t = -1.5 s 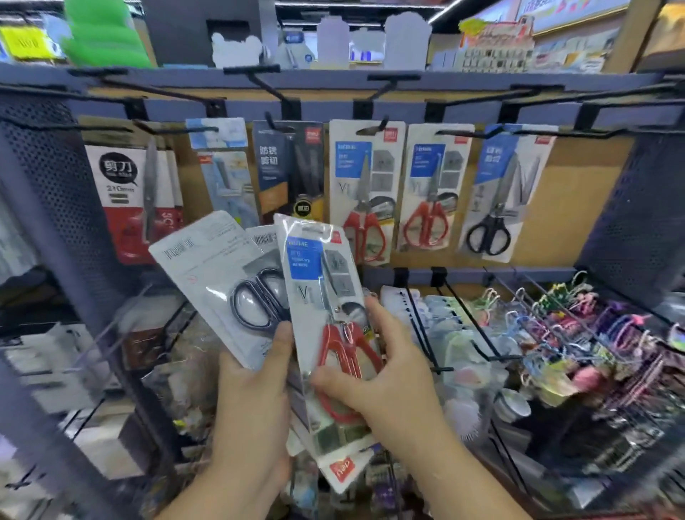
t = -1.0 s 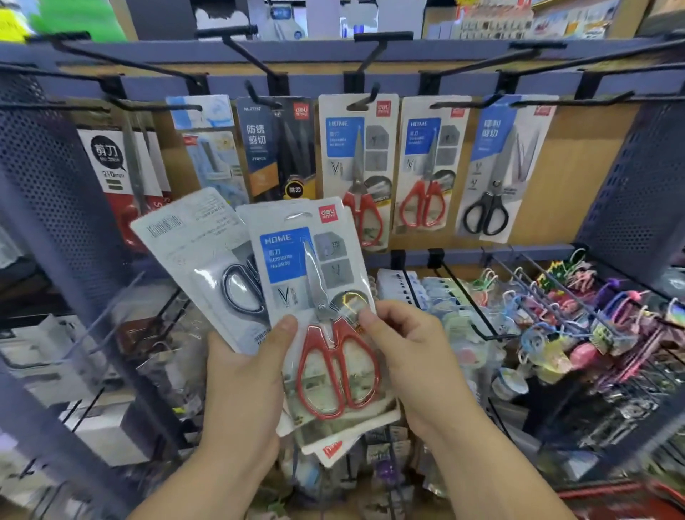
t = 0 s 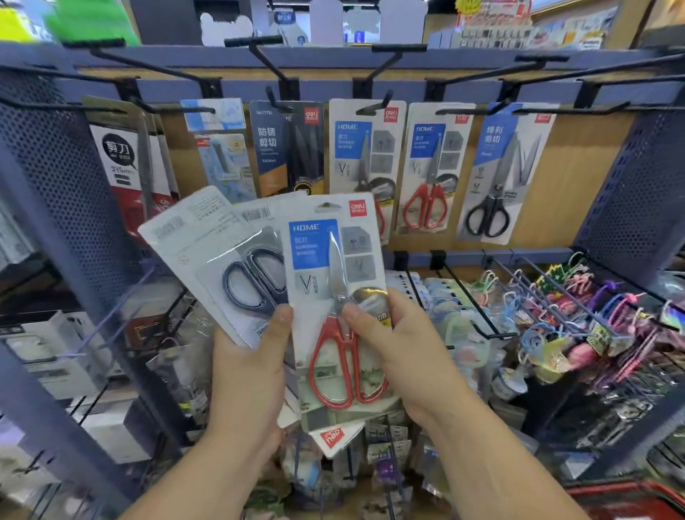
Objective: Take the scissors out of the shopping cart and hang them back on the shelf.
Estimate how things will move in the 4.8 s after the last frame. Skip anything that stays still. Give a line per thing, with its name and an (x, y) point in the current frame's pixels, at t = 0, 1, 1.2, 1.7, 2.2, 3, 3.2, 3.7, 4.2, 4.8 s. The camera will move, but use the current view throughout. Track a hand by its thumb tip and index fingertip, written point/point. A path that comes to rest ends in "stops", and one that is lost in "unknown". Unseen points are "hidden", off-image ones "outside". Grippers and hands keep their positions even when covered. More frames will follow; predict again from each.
red-handled scissors pack: (338, 306) (335, 384) (333, 386) (345, 337) (328, 325) (307, 305) (292, 295) (284, 290) (287, 281) (279, 277)
red-handled scissors pack: hidden hidden hidden hidden hidden (361, 310) (326, 317) (356, 322) (388, 300) (410, 281)
navy-handled scissors pack: (257, 289) hidden hidden (285, 356) (290, 402) (285, 405) (298, 401) (283, 398) (287, 382) (281, 379)
navy-handled scissors pack: (195, 249) (206, 298) (209, 319) (207, 318) (209, 326) (195, 291) (196, 299) (169, 292) (170, 278) (160, 276)
navy-handled scissors pack: (262, 212) (264, 258) (259, 277) (258, 272) (262, 280) (253, 251) (246, 259) (224, 246) (222, 236) (214, 236)
left hand: (292, 305)/(276, 278) (287, 322)/(281, 334) (285, 330)/(287, 330) (284, 347)/(271, 325) (296, 368)/(281, 334) (291, 356)/(261, 328) (295, 352)/(271, 317) (271, 345)/(250, 314) (271, 331)/(254, 301) (262, 328)/(239, 299)
right hand: (344, 308)/(342, 300) (346, 366)/(332, 355) (344, 365)/(328, 356) (357, 323)/(357, 322) (367, 314)/(346, 313) (367, 281)/(355, 266) (333, 313)/(343, 275) (372, 307)/(372, 289) (432, 317)/(418, 320) (477, 294)/(476, 277)

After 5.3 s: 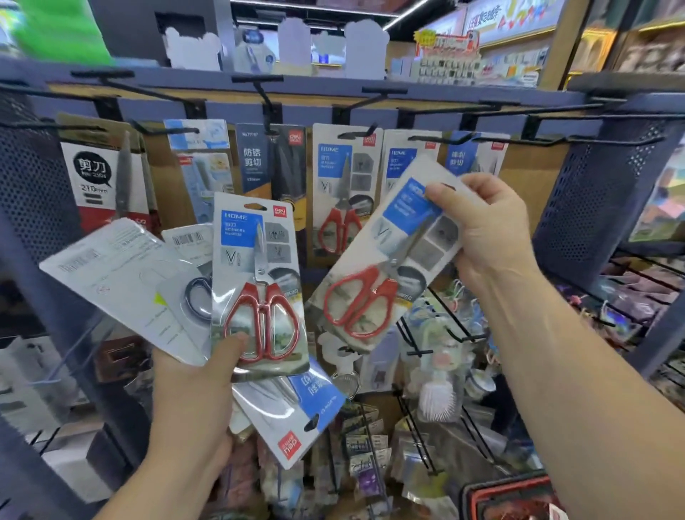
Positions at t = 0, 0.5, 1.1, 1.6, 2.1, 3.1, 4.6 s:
red-handled scissors pack: (259, 284) (246, 286) (255, 277) (298, 289) (344, 294) (350, 203) (340, 192)
red-handled scissors pack: (391, 255) (362, 206) (347, 198) (353, 161) (353, 161) hidden hidden
navy-handled scissors pack: (268, 386) (269, 385) (281, 381) (287, 406) (309, 400) (292, 346) (485, 380)
navy-handled scissors pack: (134, 287) (118, 286) (127, 274) (167, 275) (201, 281) (153, 259) (334, 324)
navy-handled scissors pack: (190, 241) (175, 238) (184, 221) (235, 222) (268, 226) (235, 204) (435, 263)
left hand: (243, 334)/(217, 299) (237, 331)/(208, 294) (243, 313)/(215, 292) (276, 347)/(267, 298) (270, 319)/(273, 294) (234, 298)/(226, 263) (436, 382)/(422, 341)
right hand: (423, 193)/(451, 191) (386, 103)/(383, 136) (365, 116)/(368, 149) (327, 226)/(322, 235) (358, 239)/(346, 234) (359, 172)/(357, 175) (570, 394)/(552, 389)

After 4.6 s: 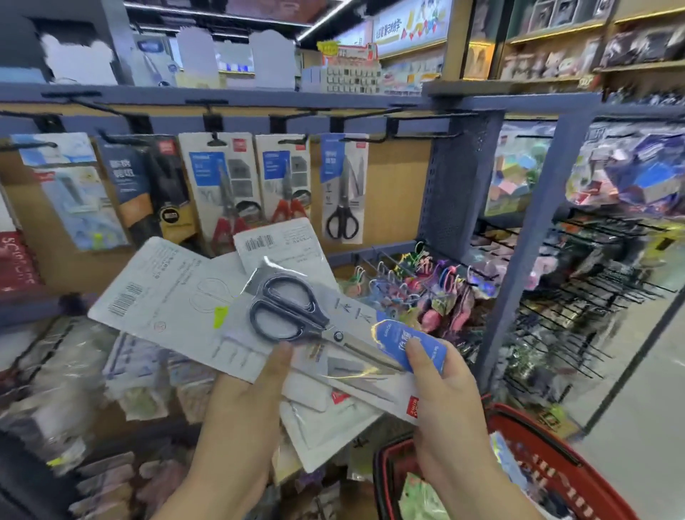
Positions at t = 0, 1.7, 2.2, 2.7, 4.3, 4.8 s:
red-handled scissors pack: (321, 429) hidden hidden (388, 240) (485, 438) (406, 346)
navy-handled scissors pack: (337, 338) (451, 202) (409, 192) (420, 178) stops
navy-handled scissors pack: (193, 311) hidden hidden (441, 280) (440, 304) (449, 265)
navy-handled scissors pack: (284, 247) hidden hidden (430, 267) (463, 377) (449, 368)
right hand: (410, 338)/(399, 337) (475, 134)/(477, 148) (428, 140)/(422, 151) (440, 187)/(436, 196) (472, 356)/(425, 317) (450, 279)/(463, 291)

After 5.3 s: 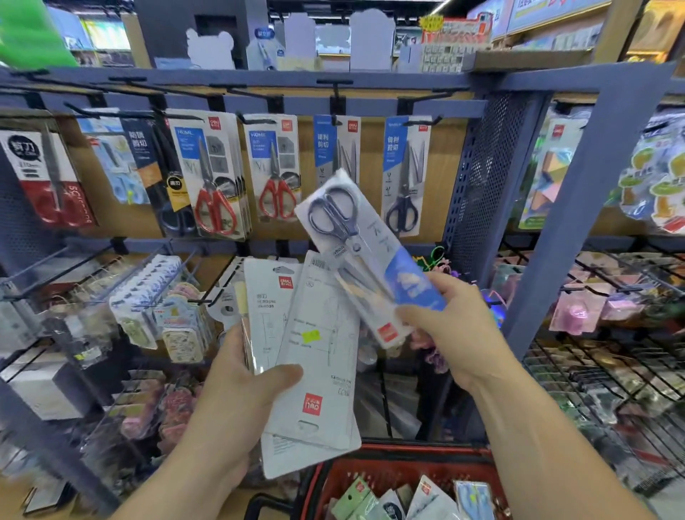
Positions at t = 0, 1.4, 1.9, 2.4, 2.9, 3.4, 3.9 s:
red-handled scissors pack: (269, 327) (273, 275) (285, 292) (320, 357) (304, 386) (310, 345) (336, 336)
navy-handled scissors pack: (367, 259) (402, 177) (402, 169) stops
navy-handled scissors pack: (319, 352) (325, 298) (335, 311) (391, 301) (345, 328) (360, 335) (406, 220)
left hand: (297, 368)/(282, 326) (310, 314)/(295, 276) (331, 346)/(299, 297) (299, 334)/(303, 316) (289, 317)/(301, 303) (326, 354)/(313, 316) (310, 305)/(299, 274)
right hand: (396, 310)/(399, 284) (432, 120)/(424, 142) (349, 280)/(344, 273) (410, 272)/(396, 260) (390, 332)/(358, 309) (382, 287)/(385, 280) (441, 178)/(435, 159)

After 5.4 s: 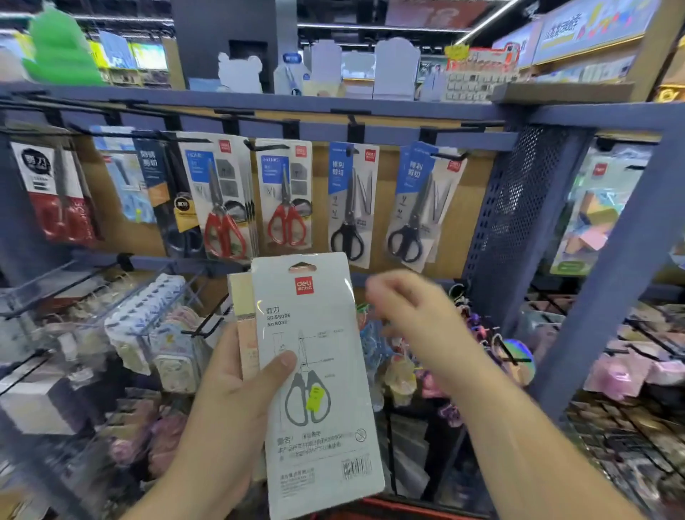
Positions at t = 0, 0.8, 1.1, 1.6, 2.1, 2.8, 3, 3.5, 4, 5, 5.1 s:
red-handled scissors pack: (316, 381) (338, 372) (325, 389) (339, 414) (265, 341) (175, 215) (196, 217) (221, 198) stops
green and orange children's scissors pack: (244, 322) (295, 412) (285, 427) (263, 443) (93, 411) outside outside outside outside outside outside
light blue children's scissors pack: hidden hidden hidden hidden hidden hidden hidden hidden (47, 232) outside outside
left hand: (292, 353)/(284, 321) (301, 375)/(298, 344) (290, 379)/(291, 350) (274, 401)/(277, 365) (123, 372)/(128, 348) outside outside/(10, 269) (28, 278)/(29, 260) (32, 255)/(37, 239) outside outside
right hand: (367, 286)/(366, 282) (332, 380)/(334, 372) (333, 387)/(330, 352) (327, 399)/(344, 372) (273, 324)/(265, 310) (175, 200)/(169, 191) (199, 201)/(196, 193) (202, 201)/(232, 193) (1, 273)/(12, 248) (30, 180)/(15, 161) (18, 157)/(11, 149)

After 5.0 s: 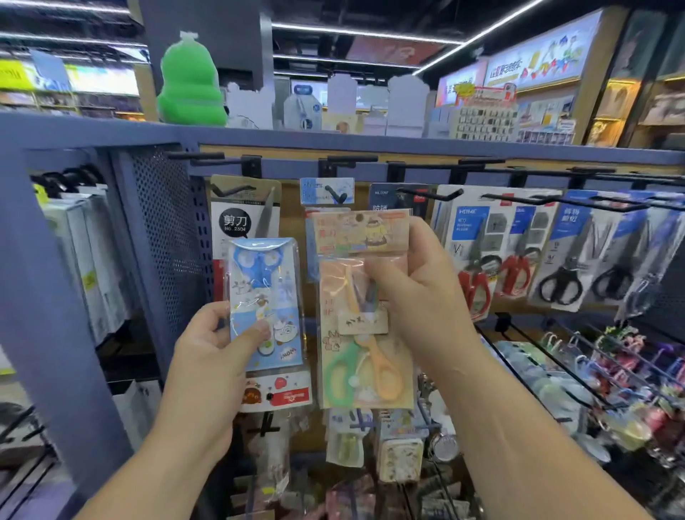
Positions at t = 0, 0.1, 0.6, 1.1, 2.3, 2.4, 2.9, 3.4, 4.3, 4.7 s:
green and orange children's scissors pack: (364, 311) (358, 293) (349, 284) (338, 263) (347, 217) (347, 217) hidden hidden hidden hidden
light blue children's scissors pack: (268, 324) (267, 322) (243, 329) (244, 332) (334, 329) (335, 334) (343, 281) (351, 272) (329, 237) (328, 231)
left hand: (263, 321)/(258, 311) (260, 319)/(254, 310) (237, 327)/(229, 316) (236, 331)/(228, 319) (319, 272)/(322, 272) (321, 252)/(330, 254) (320, 194)/(327, 220) (329, 188)/(342, 211) (315, 185)/(321, 199) (351, 306)/(342, 292)
right hand: (372, 255)/(366, 235) (373, 230)/(361, 220) (365, 207)/(358, 235) (350, 202)/(340, 213) (354, 327)/(354, 326) (356, 288)/(346, 286) (423, 250)/(394, 275) (468, 173)/(442, 179) (459, 195)/(437, 186) (530, 362)/(521, 370)

